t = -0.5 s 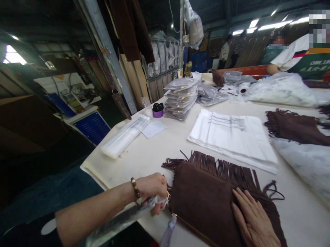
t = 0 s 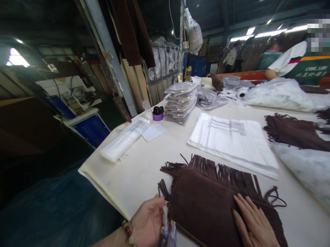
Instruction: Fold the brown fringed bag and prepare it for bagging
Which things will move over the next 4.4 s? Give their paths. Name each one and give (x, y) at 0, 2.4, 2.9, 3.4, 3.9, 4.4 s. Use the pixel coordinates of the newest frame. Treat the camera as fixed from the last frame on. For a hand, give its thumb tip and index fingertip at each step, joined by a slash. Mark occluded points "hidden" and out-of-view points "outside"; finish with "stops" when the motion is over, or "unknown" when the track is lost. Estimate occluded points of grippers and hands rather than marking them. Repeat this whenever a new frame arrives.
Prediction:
brown fringed bag: (214, 204) (212, 201) (209, 193) (214, 198) (221, 201) (221, 198)
left hand: (166, 200)/(169, 207) (170, 202)/(169, 216) (167, 176)/(189, 176) (198, 185)/(196, 170) (228, 224)/(219, 186) (182, 163)/(180, 167)

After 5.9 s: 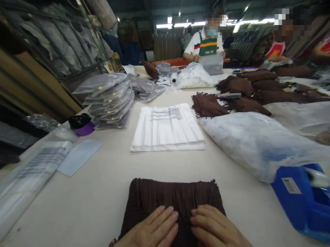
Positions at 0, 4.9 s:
brown fringed bag: (174, 209) outside
right hand: (198, 228)/(185, 219) (312, 161)/(316, 173)

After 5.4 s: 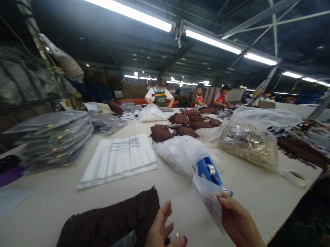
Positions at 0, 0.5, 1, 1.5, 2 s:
small translucent plastic pouch: (210, 197) outside (109, 230) (112, 236) (105, 232)

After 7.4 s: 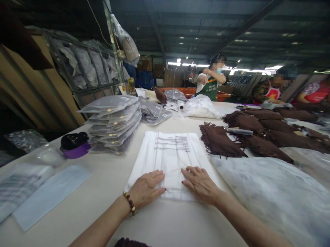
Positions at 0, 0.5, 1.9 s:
large clear printed plastic bag: (173, 162) (173, 161) (173, 174)
right hand: (183, 181)/(180, 171) (188, 174)/(186, 175) (224, 210)/(225, 209)

